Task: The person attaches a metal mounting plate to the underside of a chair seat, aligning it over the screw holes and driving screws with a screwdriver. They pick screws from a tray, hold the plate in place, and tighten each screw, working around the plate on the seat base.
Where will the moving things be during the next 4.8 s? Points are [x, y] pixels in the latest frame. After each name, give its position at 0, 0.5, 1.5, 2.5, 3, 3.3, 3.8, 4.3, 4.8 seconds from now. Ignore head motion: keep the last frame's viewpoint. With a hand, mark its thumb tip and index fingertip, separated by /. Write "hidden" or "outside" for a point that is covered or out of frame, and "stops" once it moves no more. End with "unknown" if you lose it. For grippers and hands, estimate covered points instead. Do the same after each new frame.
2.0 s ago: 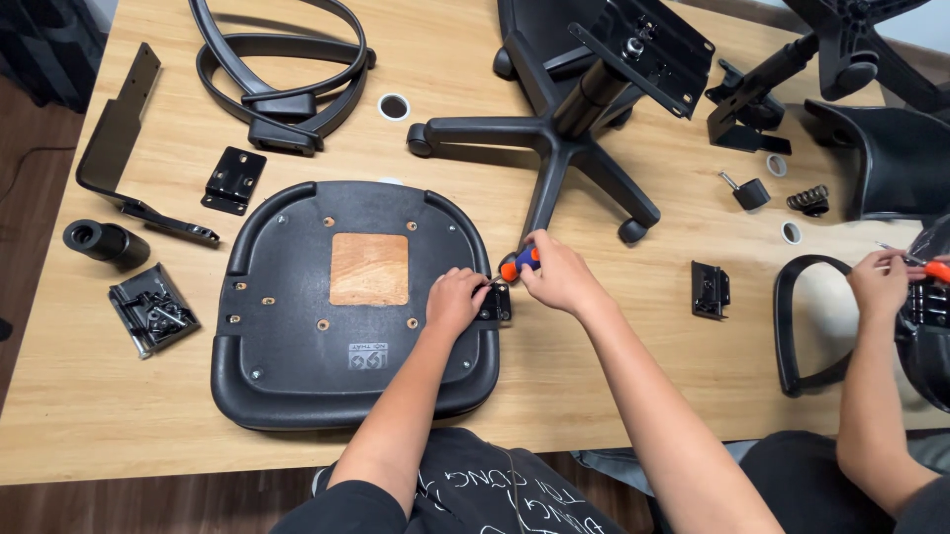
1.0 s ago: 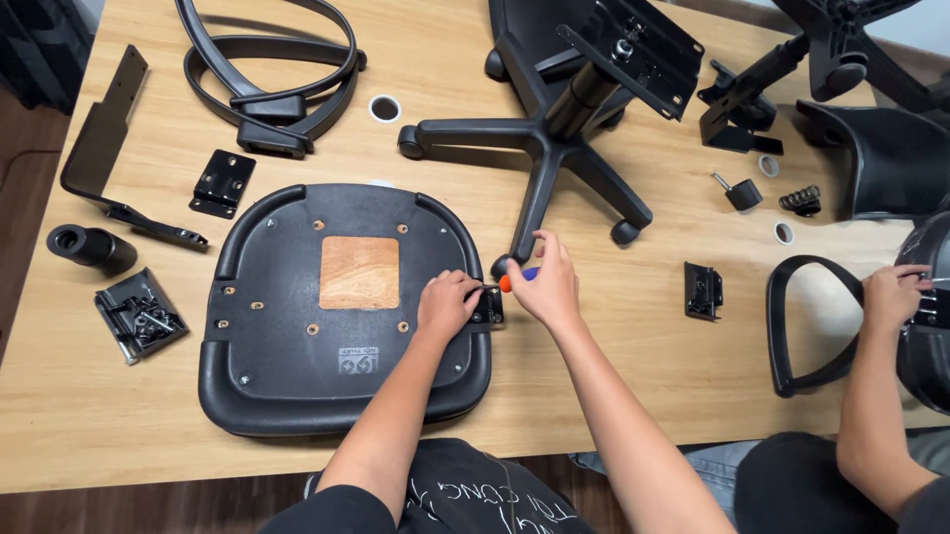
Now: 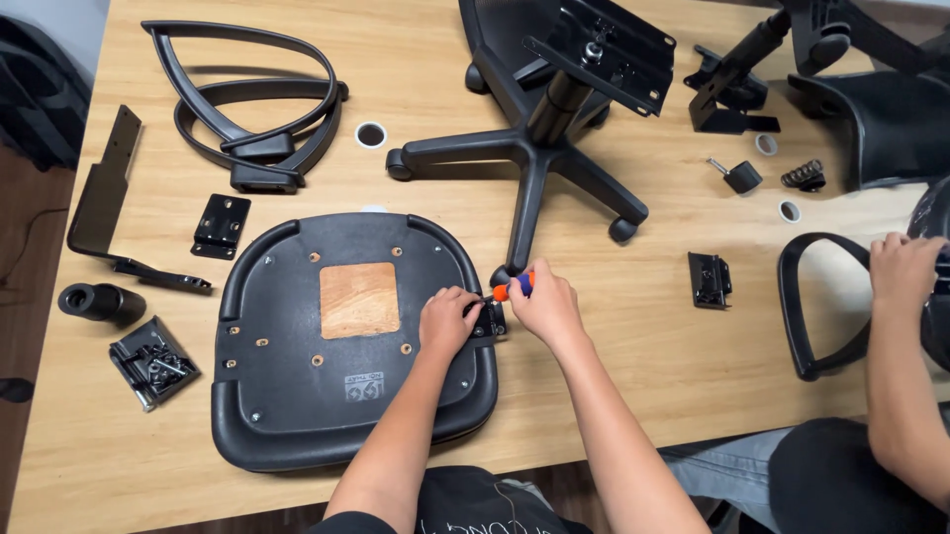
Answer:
right hand: [512, 281]/[529, 273] [509, 278]/[523, 274] [509, 305]/[516, 278] [520, 291]/[533, 298] [524, 281]/[544, 288] [509, 298]/[526, 261] [507, 285]/[532, 254] [515, 271]/[545, 267] [511, 269]/[530, 253]

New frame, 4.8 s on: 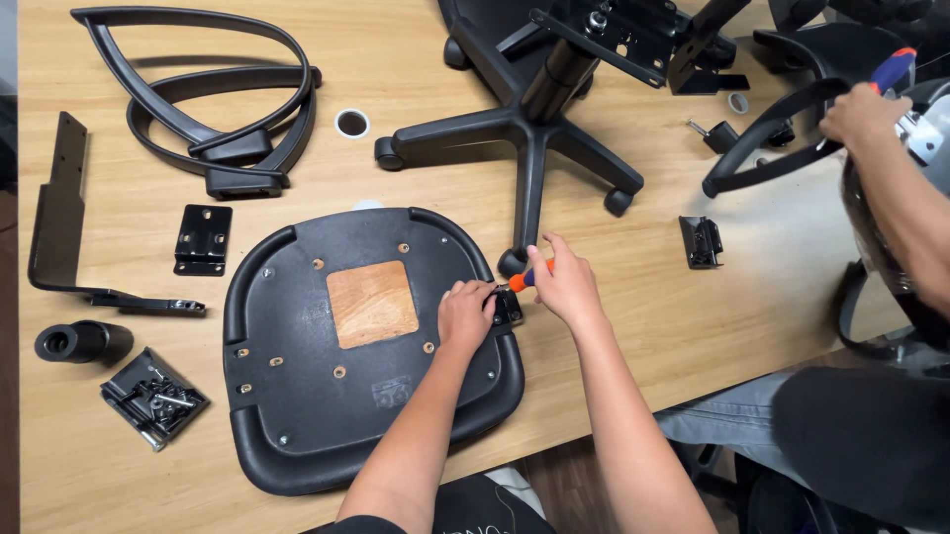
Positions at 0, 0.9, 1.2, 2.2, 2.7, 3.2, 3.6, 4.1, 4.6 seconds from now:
orange and blue screwdriver: [524, 279] [531, 282] [533, 283] [533, 277] [535, 280] [527, 271] [532, 273] [535, 277] [534, 256]
right hand: [531, 253]/[544, 234] [531, 284]/[544, 246] [533, 250]/[568, 240] [527, 284]/[541, 233] [533, 276]/[546, 258] [529, 279]/[532, 238] [534, 279]/[541, 246] [537, 271]/[552, 248] [533, 257]/[550, 220]

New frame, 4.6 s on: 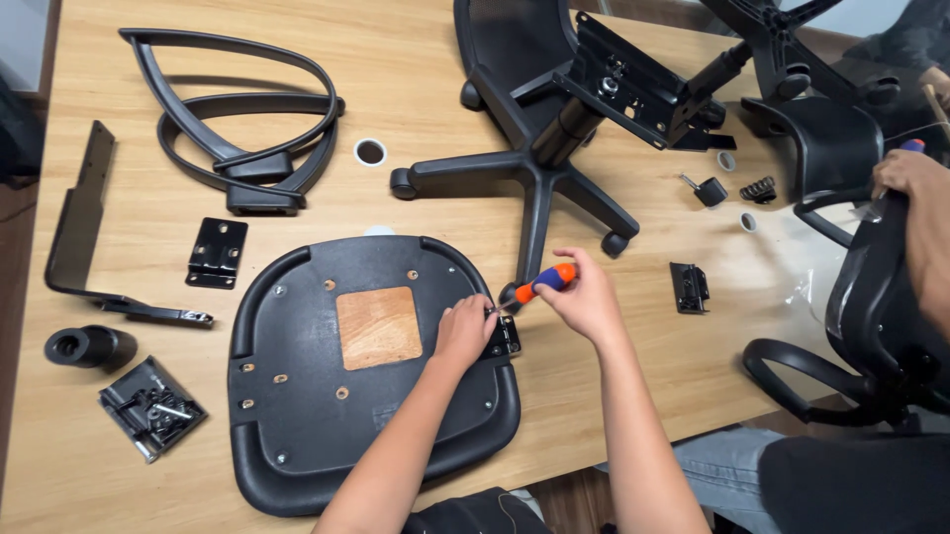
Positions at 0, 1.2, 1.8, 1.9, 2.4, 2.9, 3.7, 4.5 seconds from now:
orange and blue screwdriver: [537, 286] [306, 321] [391, 284] [421, 281] [520, 299] [544, 322] stops
small metal screw: hidden hidden hidden hidden [490, 323] [512, 338] stops
left hand: [495, 315]/[486, 307] [198, 401]/[197, 399] [297, 315]/[297, 301] [348, 324]/[344, 300] [487, 332]/[488, 321] [508, 342]/[510, 333] stops
right hand: [537, 287]/[554, 254] [320, 302]/[326, 295] [404, 267]/[410, 264] [431, 265]/[437, 261] [524, 288]/[535, 275] [545, 317]/[557, 303] [543, 312]/[557, 317] [541, 315]/[545, 315]

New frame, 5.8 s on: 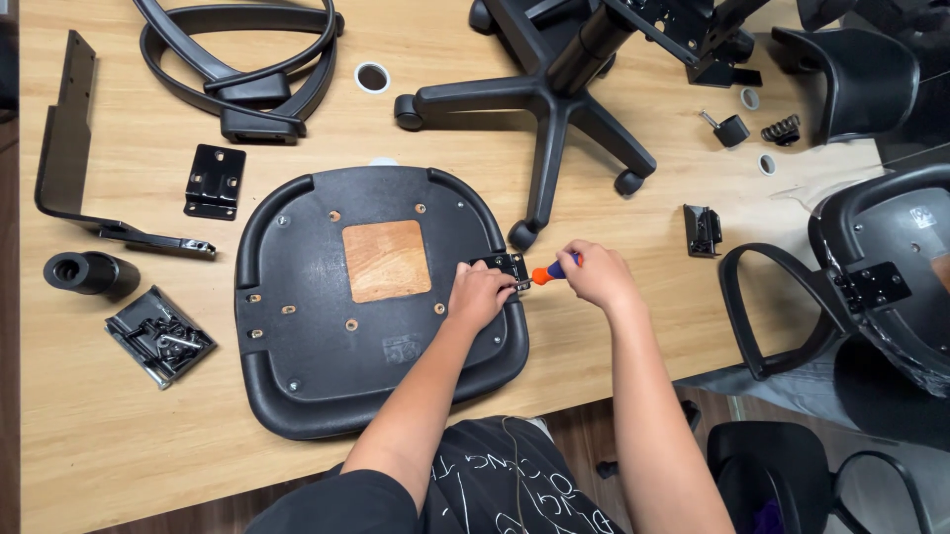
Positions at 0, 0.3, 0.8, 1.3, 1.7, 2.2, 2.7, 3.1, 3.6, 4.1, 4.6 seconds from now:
right hand: [560, 254]/[562, 258] [566, 239]/[579, 253] [558, 273]/[560, 242] [564, 268]/[565, 253] [566, 247]/[572, 267] [569, 241]/[575, 269] [567, 239]/[579, 254] [569, 268]/[574, 231] [570, 267]/[565, 236] [562, 274]/[572, 232] [564, 257]/[572, 254]

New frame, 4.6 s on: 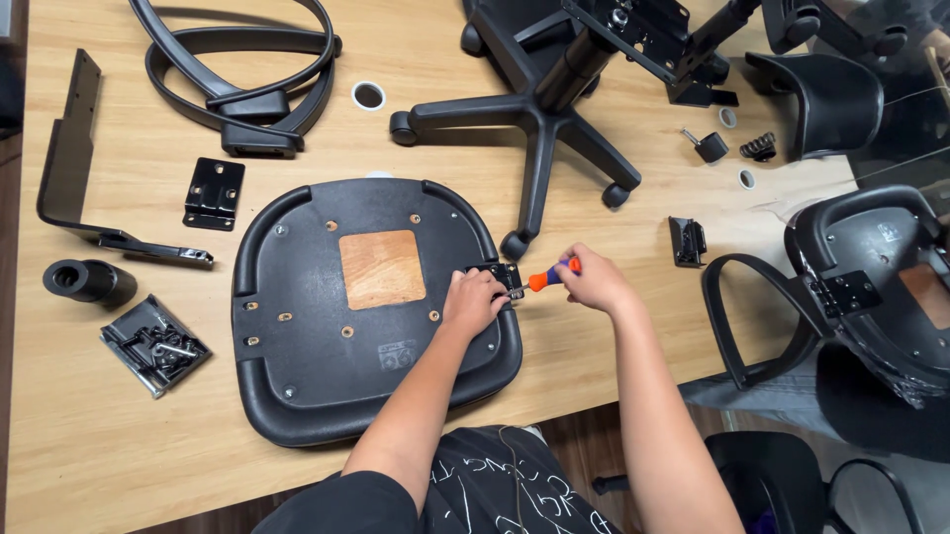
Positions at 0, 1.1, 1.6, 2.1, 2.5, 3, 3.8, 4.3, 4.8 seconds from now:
right hand: [556, 268]/[563, 266] [552, 269]/[570, 254] [551, 276]/[557, 249] [550, 274]/[565, 266] [555, 258]/[573, 273] [552, 251]/[570, 263] [550, 289]/[553, 254] stops

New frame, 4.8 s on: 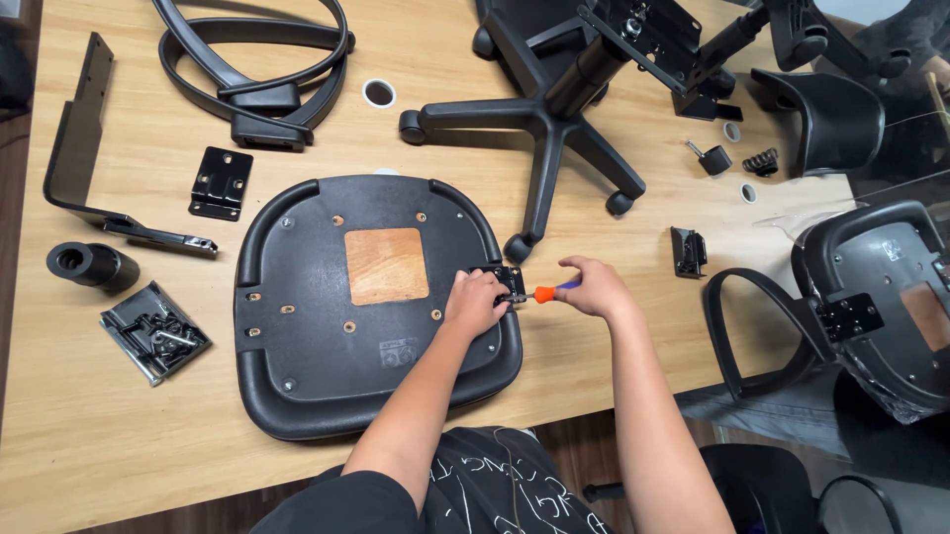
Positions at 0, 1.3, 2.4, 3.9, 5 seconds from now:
right hand: [555, 294]/[562, 262] [552, 260]/[569, 286] [548, 265]/[567, 278] [557, 259]/[578, 262] [551, 296]/[564, 265]

